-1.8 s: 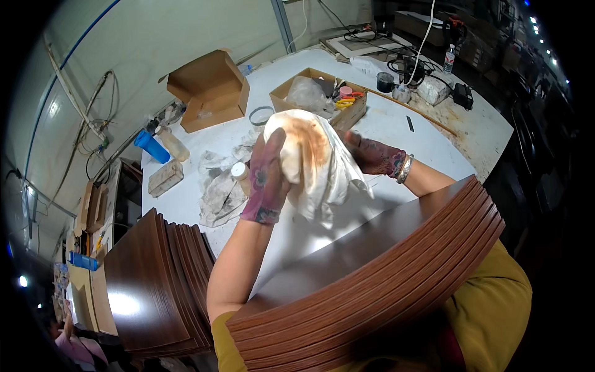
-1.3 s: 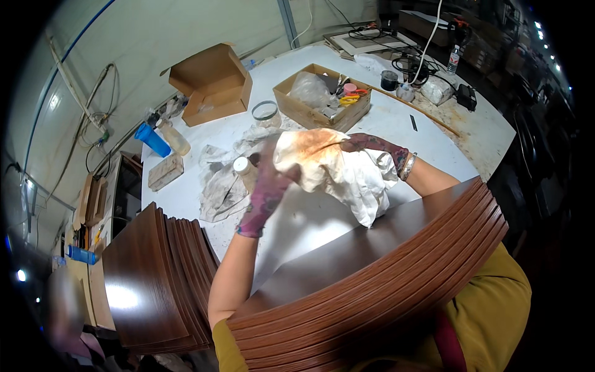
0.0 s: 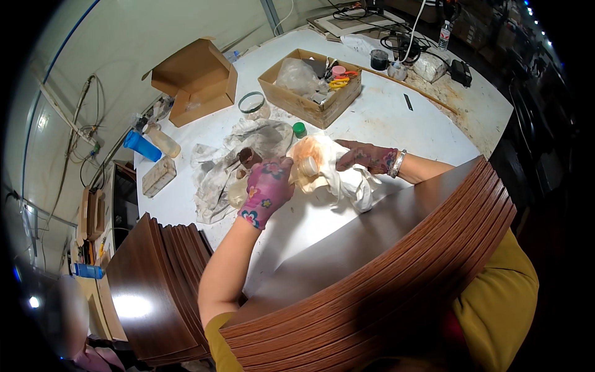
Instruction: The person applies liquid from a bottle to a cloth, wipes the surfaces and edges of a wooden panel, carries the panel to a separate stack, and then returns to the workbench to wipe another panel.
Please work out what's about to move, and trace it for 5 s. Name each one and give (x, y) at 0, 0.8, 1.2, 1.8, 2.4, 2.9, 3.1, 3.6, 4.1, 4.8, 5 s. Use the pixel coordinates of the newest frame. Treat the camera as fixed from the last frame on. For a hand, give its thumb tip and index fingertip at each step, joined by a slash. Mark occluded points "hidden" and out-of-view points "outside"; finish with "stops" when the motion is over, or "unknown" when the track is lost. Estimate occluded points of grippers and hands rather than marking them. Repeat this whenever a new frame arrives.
stained white cloth: (331, 167) (337, 171) (336, 169) (336, 175) (337, 160) (344, 111) (458, 55) (217, 291) (192, 255) (371, 158) (468, 119)
clear plastic bottle with white cap: (265, 183) (248, 162) (242, 161) (273, 168) (237, 189) (237, 189) (237, 189) hidden hidden hidden hidden
bundle of brown wooden panels: (377, 275) (377, 275) (377, 275) (377, 275) (377, 275) (342, 243) (337, 228) (341, 253) (337, 258) (326, 233) (341, 211)
left hand: (292, 182)/(288, 163) (277, 161)/(279, 150) (275, 151)/(275, 143) (288, 170)/(281, 150) (226, 209)/(198, 201) (250, 301)/(228, 280) (256, 295)/(238, 279) (299, 284)/(236, 234) (282, 296)/(223, 231) (284, 279)/(221, 237) (289, 277)/(224, 230)
right hand: (350, 156)/(333, 144) (338, 158)/(330, 155) (342, 157)/(330, 151) (344, 160)/(337, 164) (348, 141)/(338, 146) (382, 116)/(363, 99) (494, 68)/(472, 28) (239, 312)/(227, 269) (226, 284)/(216, 244) (398, 191)/(401, 143) (464, 138)/(470, 121)

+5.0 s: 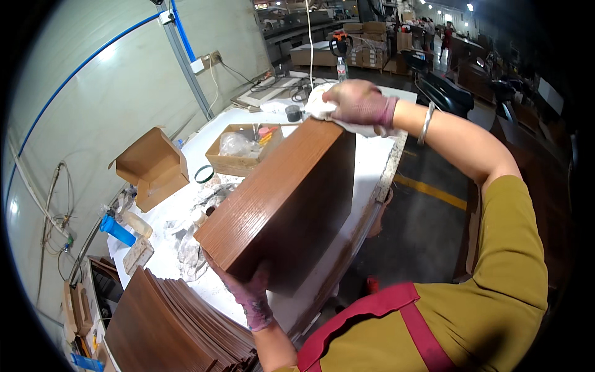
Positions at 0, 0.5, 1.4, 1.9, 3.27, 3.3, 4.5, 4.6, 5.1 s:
stained white cloth: (324, 106) (335, 83) (306, 109) (329, 91) (265, 123) (268, 124) (285, 126) (301, 109) (293, 120)
bundle of brown wooden panels: (284, 203) (275, 196) (277, 198) (273, 194) (272, 200) (273, 197) (267, 208) (268, 199) (270, 204)
left hand: (267, 263)/(208, 245) (252, 258)/(191, 238) (238, 253)/(192, 240) (224, 257)/(193, 245) (212, 262)/(186, 256) (211, 260)/(185, 253) (241, 257)/(196, 246) (242, 256)/(193, 246) (241, 263)/(197, 250)
right hand: (324, 115)/(328, 107) (331, 78)/(320, 63) (305, 116)/(301, 104) (313, 81)/(303, 72) (285, 123)/(275, 110) (283, 131)/(272, 119) (299, 131)/(286, 117) (307, 116)/(301, 107) (305, 123)/(294, 115)

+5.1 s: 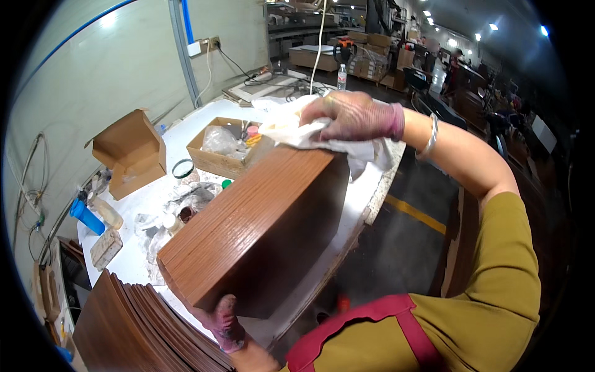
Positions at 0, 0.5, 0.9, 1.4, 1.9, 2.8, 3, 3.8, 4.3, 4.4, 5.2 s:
stained white cloth: (302, 130) (383, 123) (197, 221) (248, 195) (337, 150) (401, 135) (396, 117) (336, 150) (381, 135) (394, 120) (331, 135)
bundle of brown wooden panels: (260, 225) (268, 218) (297, 187) (262, 242) (268, 234) (277, 225) (275, 225) (260, 233) (271, 222) (272, 221) (270, 229)
left hand: (223, 293)/(171, 268) (224, 289)/(165, 259) (218, 281)/(169, 259) (229, 288)/(174, 264) (237, 294)/(168, 257) (238, 291)/(165, 256) (241, 293)/(159, 260) (226, 281)/(154, 251) (226, 285)/(158, 251) (231, 283)/(160, 251) (238, 283)/(164, 255)
right hand: (317, 136)/(304, 124) (376, 107)/(369, 97) (216, 295)/(196, 273) (264, 240)/(247, 212) (312, 138)/(307, 118) (385, 115)/(382, 105) (374, 91)/(365, 75) (316, 130)/(303, 115) (363, 110)/(357, 100) (374, 84)/(367, 72) (321, 151)/(310, 131)

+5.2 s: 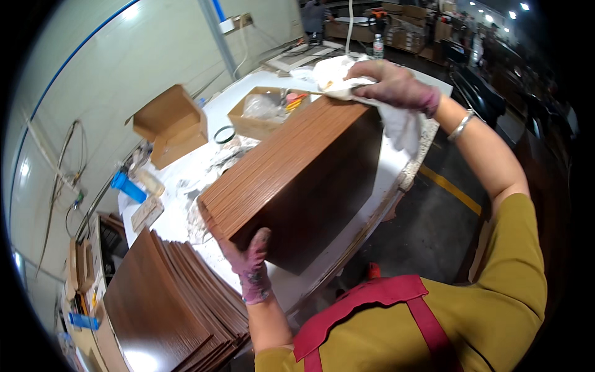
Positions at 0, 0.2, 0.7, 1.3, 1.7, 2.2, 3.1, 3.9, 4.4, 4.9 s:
stained white cloth: (353, 91) (237, 163) (369, 61) (203, 231) (199, 247) (248, 225) (313, 133) (279, 192) (277, 158) (232, 162)
bundle of brown wooden panels: (299, 179) (321, 152) (291, 180) (309, 181) (321, 192) (352, 195) (296, 201) (326, 205) (312, 188) (297, 181)
left hand: (268, 229)/(200, 205) (250, 232)/(210, 217) (230, 261)/(215, 248) (257, 251)/(226, 241) (275, 267)/(236, 253) (275, 251)/(222, 237) (279, 270)/(221, 255) (287, 272)/(229, 258) (274, 261)/(210, 244) (254, 235)/(209, 227)
right hand: (344, 105)/(334, 88) (250, 216)/(224, 204) (362, 38)/(354, 32) (243, 232)/(221, 229) (266, 250)/(246, 248) (308, 223)/(295, 219) (361, 121)/(333, 122) (323, 180)/(306, 181) (316, 148)/(298, 149) (224, 178)/(200, 178)

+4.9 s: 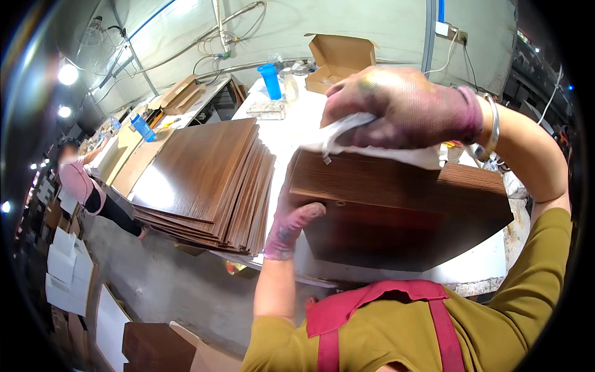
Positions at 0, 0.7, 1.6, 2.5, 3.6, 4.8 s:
stained white cloth: (358, 141) (343, 135) (425, 130) (431, 151) (327, 132) (384, 160)
bundle of brown wooden panels: (390, 205) (385, 203) (389, 201) (362, 206) (379, 223) (393, 239)
left hand: (321, 202)/(302, 163) (338, 208)/(311, 155) (332, 213)/(315, 147) (342, 201)/(319, 142) (344, 214)/(321, 155) (286, 172)/(307, 149)
right hand: (340, 146)/(326, 128) (294, 131)/(289, 116) (412, 110)/(406, 94) (430, 171)/(427, 153) (325, 170)/(330, 156) (411, 147)/(402, 143)

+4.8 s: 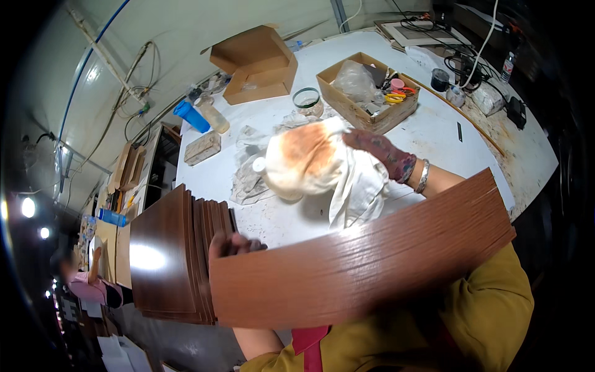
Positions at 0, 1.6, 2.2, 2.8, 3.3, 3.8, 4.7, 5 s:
stained white cloth: (324, 167) (354, 172) (352, 169) (325, 171) (345, 170) (345, 181) (351, 190) (350, 189)
clear plastic bottle with white cap: (270, 177) (270, 177) (270, 177) (270, 177) (270, 177) (276, 176) (260, 171) (257, 172)
bundle of brown wooden panels: (364, 265) (373, 291) stops
left hand: (215, 267)/(225, 223) (319, 164)/(330, 144) (325, 168)/(306, 134) (306, 174)/(313, 166) (307, 185)/(306, 180) (286, 167)/(271, 156) (298, 172)/(299, 158) (288, 168)/(295, 157)
right hand: (347, 139)/(336, 135) (358, 139)/(335, 138) (369, 139)/(336, 134) (341, 175)/(327, 156) (352, 166)/(341, 167) (358, 172)/(352, 173) stops

